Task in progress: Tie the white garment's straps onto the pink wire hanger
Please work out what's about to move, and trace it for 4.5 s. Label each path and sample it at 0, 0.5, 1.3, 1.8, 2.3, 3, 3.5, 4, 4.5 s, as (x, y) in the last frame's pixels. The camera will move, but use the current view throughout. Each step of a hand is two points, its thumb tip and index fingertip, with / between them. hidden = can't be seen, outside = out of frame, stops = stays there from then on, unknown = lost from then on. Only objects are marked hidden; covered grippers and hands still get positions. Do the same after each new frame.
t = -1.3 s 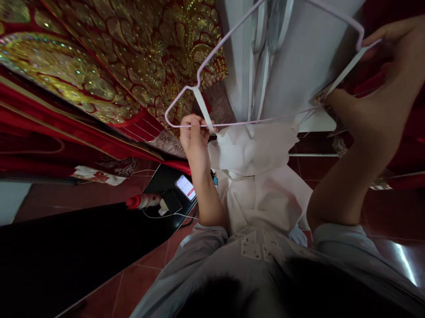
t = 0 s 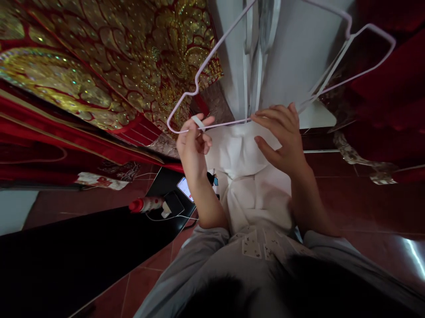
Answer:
pink wire hanger: (279, 65) (266, 65) (266, 62) (269, 63) (268, 62) (272, 64) (274, 61) (273, 61) (276, 60)
left hand: (193, 119)/(202, 119) (196, 117)/(206, 126) (196, 117)/(206, 127) (197, 115)/(206, 128) (199, 118)/(208, 129) (178, 118)/(163, 109) (181, 108)/(188, 119) (194, 120)/(198, 126) (198, 121)/(200, 128)
right hand: (256, 140)/(247, 121) (311, 104)/(314, 84) (314, 105)/(317, 83) (349, 56)/(409, 2) unknown

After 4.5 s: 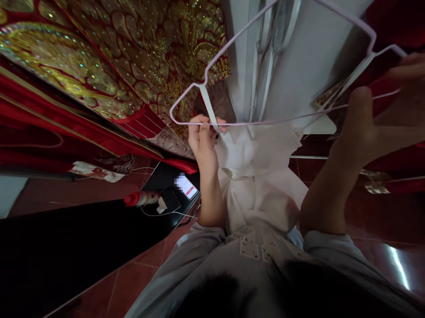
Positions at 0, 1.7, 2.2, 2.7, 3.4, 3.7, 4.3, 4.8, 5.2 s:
pink wire hanger: (289, 64) (276, 67) (280, 68) (286, 67) (289, 68) (292, 67) (285, 67) stops
left hand: (205, 119)/(205, 125) (190, 114)/(202, 127) (191, 113)/(202, 126) (193, 111)/(205, 127) (186, 112)/(173, 103) (199, 95)/(185, 95) (192, 106)/(200, 121) (186, 107)/(195, 122) (188, 107)/(198, 122)
right hand: (357, 89)/(380, 71) (321, 110)/(325, 98) unknown

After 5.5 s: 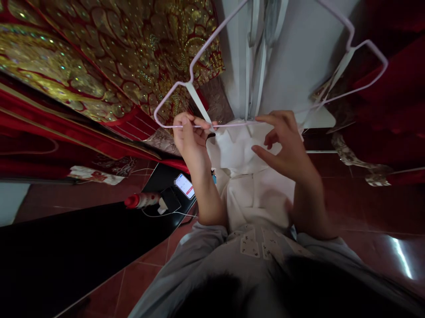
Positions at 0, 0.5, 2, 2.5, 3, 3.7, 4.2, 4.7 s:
pink wire hanger: (272, 62) (281, 60) (274, 61) (272, 62) (272, 60) (281, 59) (284, 56) (276, 58)
left hand: (183, 109)/(192, 121) (207, 134)/(215, 129) (188, 115)/(192, 120) (189, 113)/(195, 121) (191, 115)/(196, 120) (182, 117)/(163, 103) (177, 98)/(167, 93) (188, 110)/(190, 118)
right hand: (258, 144)/(257, 124) (259, 136)/(261, 115) (322, 116)/(307, 126) (353, 76)/(424, 21) (308, 91)/(313, 70) (280, 128)/(288, 106) (271, 134)/(287, 106) (358, 88)/(402, 56)

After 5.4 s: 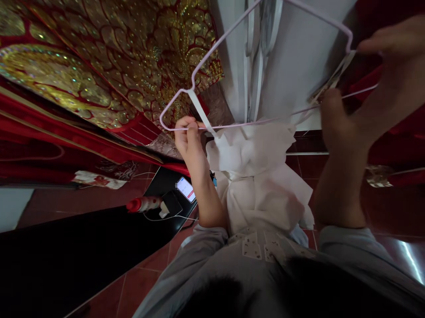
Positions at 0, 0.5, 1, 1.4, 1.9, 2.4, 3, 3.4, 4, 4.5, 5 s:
pink wire hanger: (276, 67) (269, 70) (278, 67) (267, 69) (263, 69) (269, 69) (281, 66) (283, 67) (269, 66) (270, 68) (276, 70)
left hand: (193, 120)/(193, 124) (218, 138)/(222, 134) (146, 128)/(155, 117) (199, 116)/(206, 126) (194, 117)/(201, 127) (199, 116)/(205, 126) (163, 131)/(159, 119) (189, 98)/(175, 99) (197, 115)/(201, 122) (194, 114)/(197, 121) (200, 114)/(202, 123)

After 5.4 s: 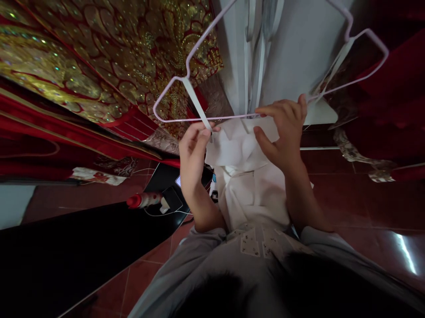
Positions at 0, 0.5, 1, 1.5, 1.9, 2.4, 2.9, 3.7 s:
pink wire hanger: (271, 58) (279, 57) (280, 56) (267, 60) (268, 58) (280, 53) (287, 54) (285, 54)
left hand: (209, 127)/(215, 128) (139, 126)/(161, 99) (161, 126)/(165, 112) (204, 118)/(209, 116) (202, 117)/(205, 125) (211, 117)/(209, 122) unknown
right hand: (257, 127)/(254, 115) (259, 134)/(257, 116) (263, 134)/(259, 113) (312, 114)/(325, 100) (321, 87)/(346, 47) (354, 112)/(385, 86) (281, 123)/(301, 91) (271, 131)/(282, 105)

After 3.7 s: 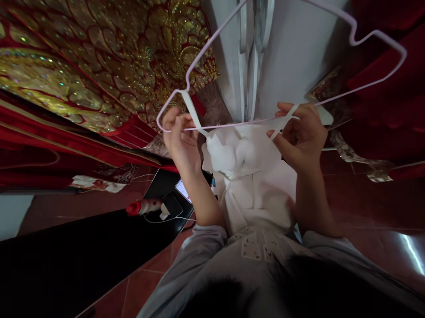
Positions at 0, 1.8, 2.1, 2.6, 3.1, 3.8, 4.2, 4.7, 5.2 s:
pink wire hanger: (276, 64) (269, 66) (268, 67) (268, 67) (257, 71) (254, 68) (249, 68) stops
left hand: (173, 111)/(177, 110) (185, 119)/(196, 124) (197, 126)/(208, 128) (123, 125)/(134, 105) (186, 120)/(194, 127) (184, 120)/(189, 125) (185, 121)/(191, 125) (187, 123)/(194, 127) (189, 121)/(196, 126)
right hand: (266, 135)/(276, 110) (307, 94)/(300, 90) (253, 138)/(251, 121) (255, 137)/(254, 118) (272, 132)/(274, 118) (296, 111)/(302, 92) (309, 117)/(312, 111) (345, 72)/(371, 24) (358, 110)/(377, 87)

